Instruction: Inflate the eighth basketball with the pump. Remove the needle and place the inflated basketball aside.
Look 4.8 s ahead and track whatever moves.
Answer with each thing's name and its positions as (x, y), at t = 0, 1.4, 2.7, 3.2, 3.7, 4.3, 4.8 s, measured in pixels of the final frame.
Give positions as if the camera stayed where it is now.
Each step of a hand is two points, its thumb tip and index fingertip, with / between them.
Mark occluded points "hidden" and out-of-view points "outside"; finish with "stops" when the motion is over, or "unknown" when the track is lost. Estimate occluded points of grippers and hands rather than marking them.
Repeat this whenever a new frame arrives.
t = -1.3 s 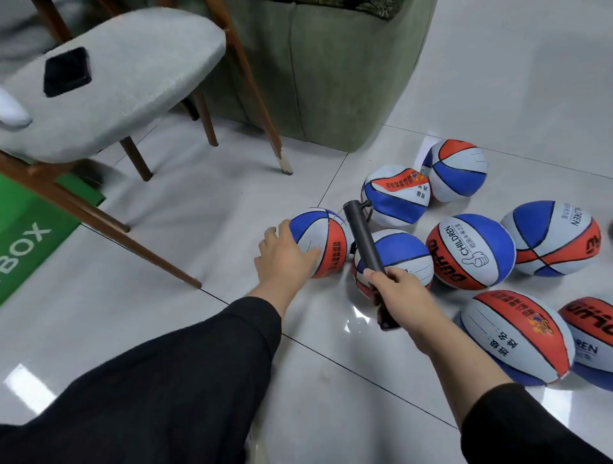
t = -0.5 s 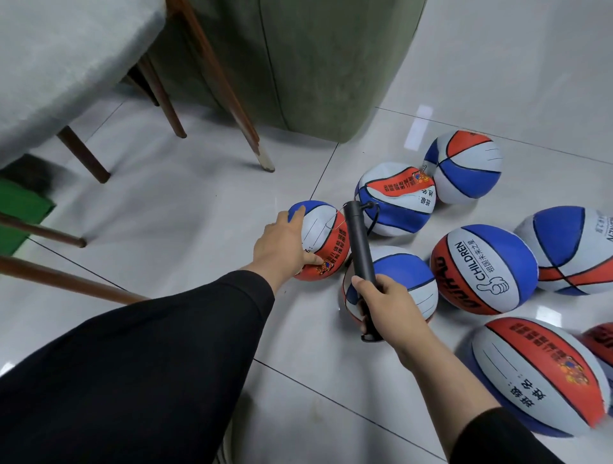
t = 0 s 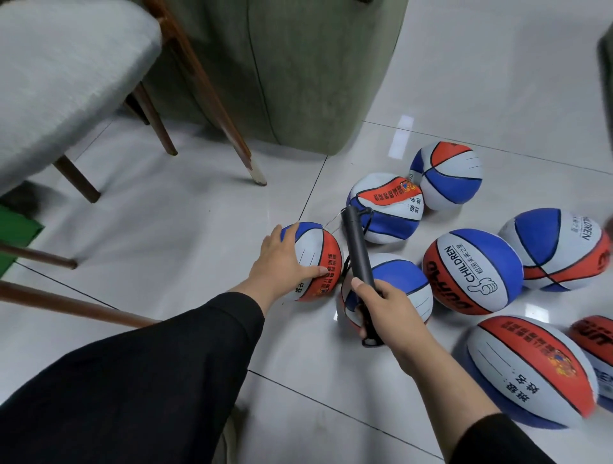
black hand pump: (362, 272) (371, 286) (379, 287) (374, 281) (379, 285) (365, 278) (361, 275)
left hand: (327, 268)/(293, 220) (374, 255)/(374, 266) (377, 259)/(381, 267) (362, 250)/(368, 259) (377, 258)/(380, 265) (367, 254)/(371, 263) (370, 247)/(373, 271)
right hand: (355, 279)/(357, 303) (423, 327)/(415, 348) (442, 314)/(422, 337) (453, 321)/(427, 334) (442, 313)/(421, 326) (435, 312)/(410, 314) (373, 286)/(354, 306)

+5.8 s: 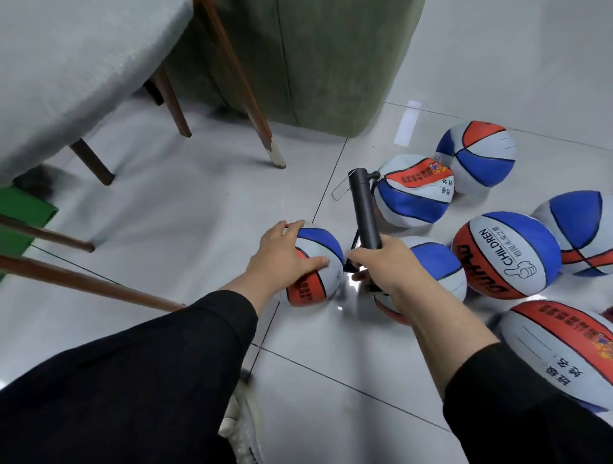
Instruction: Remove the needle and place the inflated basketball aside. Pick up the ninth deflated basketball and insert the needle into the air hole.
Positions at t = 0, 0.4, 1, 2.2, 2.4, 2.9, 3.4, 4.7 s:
black hand pump: (368, 228) (337, 247) (333, 254) (352, 238) (373, 245) (533, 299) (581, 382) (518, 161)
red, white and blue basketball: (309, 266) (290, 274) (286, 271) (277, 275) (279, 285) (372, 378) (480, 407) (473, 381)
left hand: (329, 258)/(301, 218) (297, 276)/(278, 227) (307, 294)/(287, 229) (280, 262)/(242, 239) (291, 279)/(251, 249) (381, 365)/(343, 318) (503, 406)/(466, 354) (410, 184)/(380, 187)
right hand: (349, 252)/(355, 255) (324, 266)/(331, 263) (311, 281)/(320, 277) (331, 272)/(344, 264) (345, 279)/(360, 272) (491, 346)/(507, 332) (541, 409)/(560, 406) (487, 195)/(497, 185)

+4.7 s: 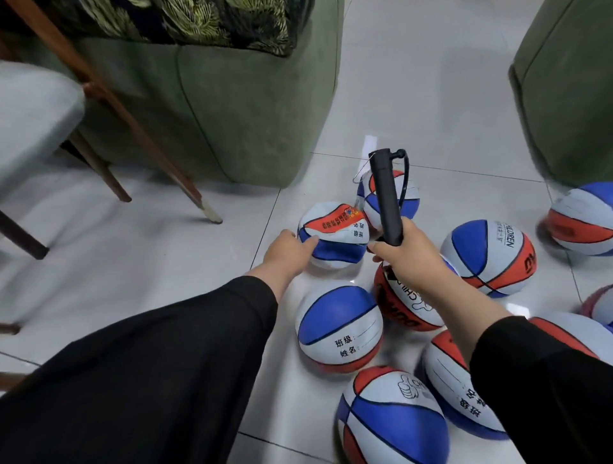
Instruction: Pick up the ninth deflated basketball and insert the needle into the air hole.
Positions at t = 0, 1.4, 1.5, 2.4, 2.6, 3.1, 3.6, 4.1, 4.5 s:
black hand pump: (389, 210) (342, 229) (340, 217) (338, 194) (347, 129) outside hidden outside outside
dented red, white and blue basketball: (333, 235) (236, 255) (239, 269) (251, 255) (264, 215) (387, 174) (416, 144) (433, 127) (402, 154)
left hand: (315, 234)/(294, 238) (213, 261)/(210, 269) (214, 271)/(211, 279) (213, 262)/(201, 249) (216, 222)/(230, 225) (332, 76)/(312, 157) (454, 157)/(375, 147) (419, 213)/(386, 108) (423, 172)/(354, 142)
right hand: (370, 242)/(378, 232) (328, 254)/(338, 243) (325, 242)/(336, 230) (316, 222)/(329, 211) (309, 178)/(327, 164) outside outside outside outside

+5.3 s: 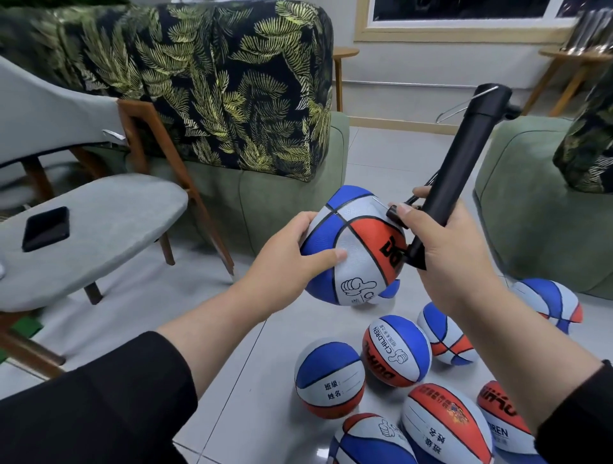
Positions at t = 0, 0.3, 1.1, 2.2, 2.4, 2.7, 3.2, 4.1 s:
black hand pump: (452, 174) (457, 161) (444, 156) (445, 177) (453, 180) (454, 182) (430, 177) (421, 165)
dented red, white and blue basketball: (352, 246) (348, 232) (332, 217) (347, 245) (351, 243) (351, 251) (341, 241) (346, 250)
left hand: (341, 252)/(333, 226) (350, 236)/(341, 219) (345, 229)/(341, 207) (316, 252)/(342, 208) (335, 261)/(344, 204) (334, 237)/(343, 211) (328, 218)/(338, 207) (340, 247)/(334, 241)
right hand: (399, 204)/(411, 190) (407, 196)/(419, 181) (387, 204)/(401, 187) (397, 205)/(409, 195) (407, 203)/(417, 193) (405, 203)/(414, 193) (382, 204)/(392, 191) (378, 212)/(389, 196)

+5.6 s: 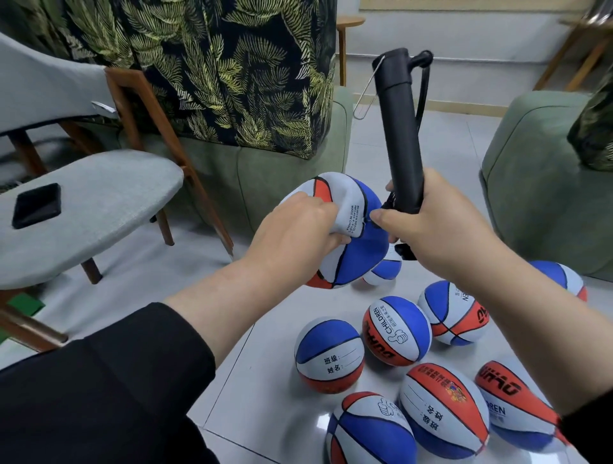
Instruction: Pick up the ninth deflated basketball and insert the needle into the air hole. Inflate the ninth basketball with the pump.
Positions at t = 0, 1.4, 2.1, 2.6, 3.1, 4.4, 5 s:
black hand pump: (405, 155) (302, 257) (289, 359) (290, 373) (286, 405) (296, 426) (298, 415)
dented red, white and blue basketball: (335, 230) (197, 340) (221, 356) (215, 348) (192, 381) stops
left hand: (349, 231)/(327, 228) (234, 301)/(223, 298) (230, 342)/(226, 347) (233, 348)/(236, 338) (265, 391)/(281, 412) (304, 404)/(308, 406) (302, 390)/(305, 395)
right hand: (374, 212)/(390, 192) (278, 276)/(290, 280) (291, 353)/(291, 361) (291, 361)/(287, 370) (290, 382)/(289, 400) (349, 443)/(335, 455) (363, 430)/(338, 443)

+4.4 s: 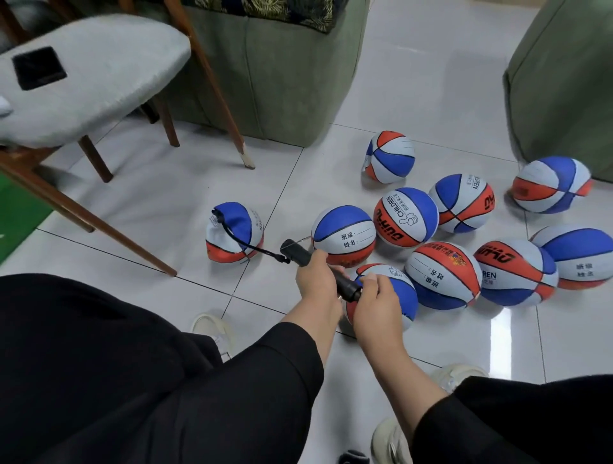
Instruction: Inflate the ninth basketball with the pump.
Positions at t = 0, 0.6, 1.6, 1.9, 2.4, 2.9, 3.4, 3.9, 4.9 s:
black hand pump: (324, 271) (326, 262) (323, 255) (332, 262) (322, 254) (321, 255) (328, 253) (328, 258) (332, 250)
left hand: (330, 257)/(332, 260) (328, 244)/(331, 249) (326, 237)/(325, 241) (321, 232)/(321, 240) (314, 226)/(312, 232) (304, 223)/(306, 232) (320, 226)/(326, 236) (316, 226)/(317, 235) (327, 223)/(334, 233)
right hand: (372, 277)/(359, 287) (384, 267)/(360, 281) (371, 257)/(362, 272) (378, 266)/(367, 282) (378, 262)/(364, 268) (375, 261)/(363, 269) (370, 251)/(359, 261) (380, 260)/(368, 270) (376, 249)/(364, 257)

